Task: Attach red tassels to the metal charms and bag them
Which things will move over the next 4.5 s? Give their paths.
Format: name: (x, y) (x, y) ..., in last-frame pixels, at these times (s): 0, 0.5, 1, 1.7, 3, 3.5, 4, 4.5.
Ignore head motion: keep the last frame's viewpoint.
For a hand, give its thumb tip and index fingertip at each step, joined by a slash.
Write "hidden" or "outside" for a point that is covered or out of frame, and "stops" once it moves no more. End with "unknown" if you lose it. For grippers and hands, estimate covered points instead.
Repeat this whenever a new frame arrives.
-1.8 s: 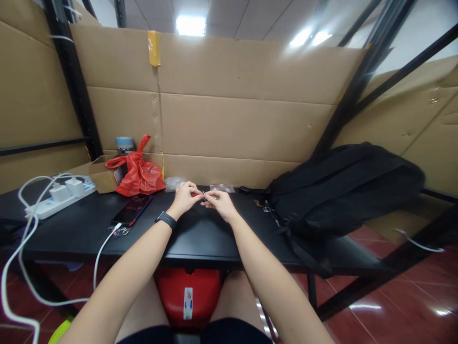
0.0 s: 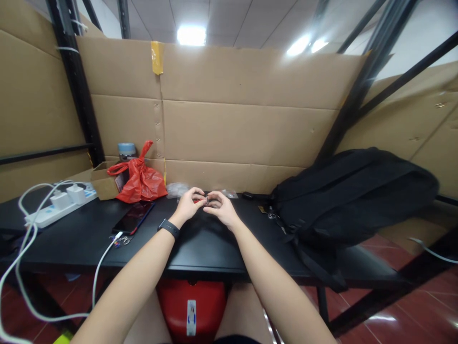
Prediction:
round silver metal charm: (208, 200) (209, 199) (208, 201) (209, 202) (208, 224) stops
left hand: (207, 201)/(203, 196) (205, 202)/(206, 195) (206, 201)/(204, 193) (205, 201)/(203, 194) (193, 210)/(194, 209) (192, 208)/(192, 211) (191, 204)/(194, 203) (198, 201)/(200, 204)
right hand: (204, 211)/(208, 197) (203, 211)/(209, 196) (207, 201)/(210, 200) (206, 202)/(206, 205) (218, 207)/(216, 201) (213, 205)/(215, 204) (218, 200)/(221, 200) (208, 202)/(212, 199)

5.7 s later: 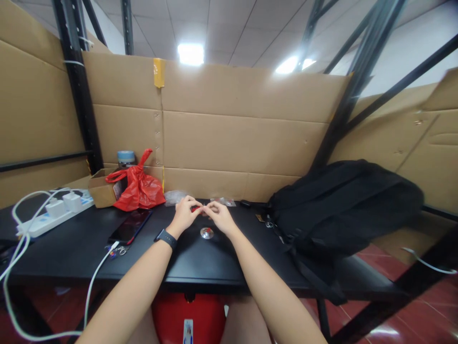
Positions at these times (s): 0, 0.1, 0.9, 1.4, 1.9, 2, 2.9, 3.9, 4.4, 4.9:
round silver metal charm: (207, 233) (207, 233) (207, 233) (206, 232) (207, 214) (206, 212) (211, 213) (213, 212) (218, 207) (218, 213)
round silver metal charm: (205, 207) (204, 208) (206, 210) (196, 215) (199, 213) (201, 212) (211, 212) (213, 212) (218, 207) (218, 212)
small clear plastic bag: hidden hidden hidden hidden hidden hidden hidden hidden (195, 208) (206, 221)
left hand: (202, 208)/(203, 208) (203, 209)/(203, 209) (205, 211)/(206, 210) (196, 213)/(197, 214) (199, 213)/(199, 215) (202, 214)/(202, 214) (190, 213)/(192, 207) (180, 215)/(182, 211) (192, 208)/(197, 203) (203, 231)/(206, 227)
right hand: (203, 208)/(206, 210) (203, 207)/(205, 211) (207, 213)/(207, 217) (205, 233)/(206, 228) (209, 216)/(209, 218) (208, 212)/(209, 214) (204, 221)/(205, 209) (207, 221)/(208, 210) (211, 215)/(214, 203) (215, 221)/(217, 211)

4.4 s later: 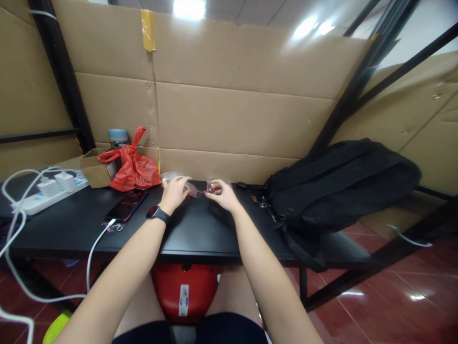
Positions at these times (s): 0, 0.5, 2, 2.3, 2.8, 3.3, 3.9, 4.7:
round silver metal charm: (213, 188) (214, 194) (207, 201) (204, 199) (201, 199) (200, 198) (200, 197) (200, 194)
round silver metal charm: (213, 188) (214, 194) (206, 201) (204, 199) (201, 199) (200, 198) (200, 197) (200, 194)
small clear plastic bag: (190, 189) (201, 201) (202, 203) (202, 202) (201, 202) (201, 200) (200, 197) (200, 193)
left hand: (188, 190)/(193, 184) (199, 211)/(201, 208) (199, 217)/(205, 213) (198, 216)/(204, 215) (188, 204)/(193, 197) (194, 200)/(193, 200) (196, 197)/(195, 197) (194, 194)/(192, 199)
right hand: (206, 196)/(210, 185) (210, 202)/(213, 193) (207, 205)/(208, 201) (203, 201)/(203, 196) (212, 199)/(207, 196) (209, 205)/(207, 199) (205, 202)/(206, 201) (206, 200)/(207, 203)

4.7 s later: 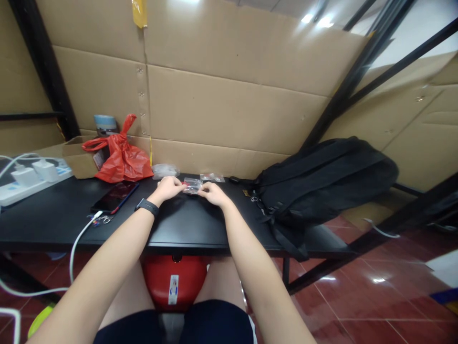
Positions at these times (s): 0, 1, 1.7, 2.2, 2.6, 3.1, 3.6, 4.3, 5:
round silver metal charm: (192, 187) (191, 191) (197, 182) (201, 175) hidden hidden hidden hidden hidden
round silver metal charm: (192, 187) (191, 191) (197, 182) (201, 175) hidden hidden hidden hidden hidden
small clear plastic bag: (192, 186) (191, 191) (196, 182) (198, 175) stops
round silver metal charm: hidden hidden hidden (201, 188) (201, 188) (202, 189) (200, 181) (189, 179) (190, 191)
left hand: (186, 187)/(184, 192) (186, 199)/(189, 188) (181, 183)/(182, 175) (179, 195)/(188, 191) (185, 195)/(190, 193) (185, 193)/(185, 195) (184, 183)/(184, 182) (185, 183)/(187, 182) (173, 177)/(177, 176)
right hand: (198, 193)/(198, 196) (196, 195)/(194, 188) (201, 187)/(205, 179) (206, 177)/(207, 171) (199, 191)/(200, 185) (199, 193)/(202, 184) (198, 186)/(200, 176) (186, 188)/(191, 178) (194, 187)/(194, 190)

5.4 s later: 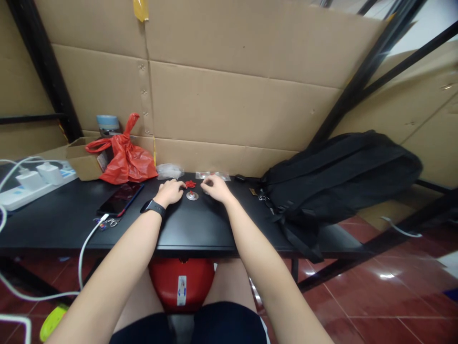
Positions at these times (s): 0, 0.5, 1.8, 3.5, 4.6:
round silver metal charm: hidden (209, 188) (197, 178) (199, 177) (181, 186)
left hand: (182, 192)/(186, 189) (182, 191)/(183, 193) (198, 181)/(196, 179) (195, 173)/(198, 175) (181, 187)/(180, 187)
right hand: (201, 186)/(203, 187) (204, 192)/(207, 188) (198, 186)/(200, 174) (198, 180)/(199, 186) (194, 192)/(192, 193)

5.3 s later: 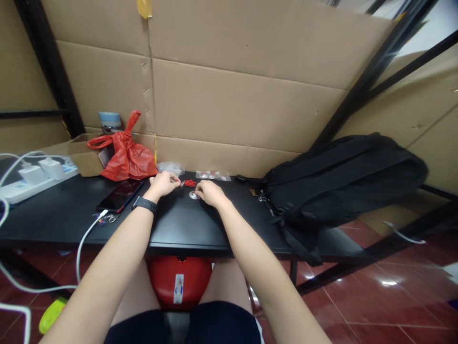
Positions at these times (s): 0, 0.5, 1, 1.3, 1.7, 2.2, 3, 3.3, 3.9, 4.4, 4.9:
round silver metal charm: (195, 195) (192, 182) (193, 182) (200, 180) (207, 180) (208, 180) (203, 185) (200, 190) (196, 192) (191, 186) (188, 188)
round silver metal charm: (181, 183) (189, 181) (191, 182) (200, 180) (207, 180) (208, 180) (203, 185) (201, 190) (196, 192) (191, 186) (188, 188)
small clear plastic bag: hidden hidden hidden hidden hidden (173, 169) (182, 187) (185, 187) (187, 188) (189, 188) (187, 191)
left hand: (181, 185)/(179, 185) (190, 181)/(189, 182) (191, 184)/(189, 185) (188, 186)/(187, 184) (174, 183)/(174, 181) (173, 174)/(174, 167) (187, 195)/(188, 197) (182, 197)/(193, 196) unknown
right hand: (196, 193)/(197, 195) (192, 181)/(193, 184) (192, 181)/(191, 179) (194, 186)/(195, 177) (201, 186)/(201, 177) (202, 185)/(202, 176) (196, 193)/(195, 182) (195, 200)/(194, 189) (199, 200)/(193, 192) (190, 190)/(191, 186) (198, 188)/(190, 190)

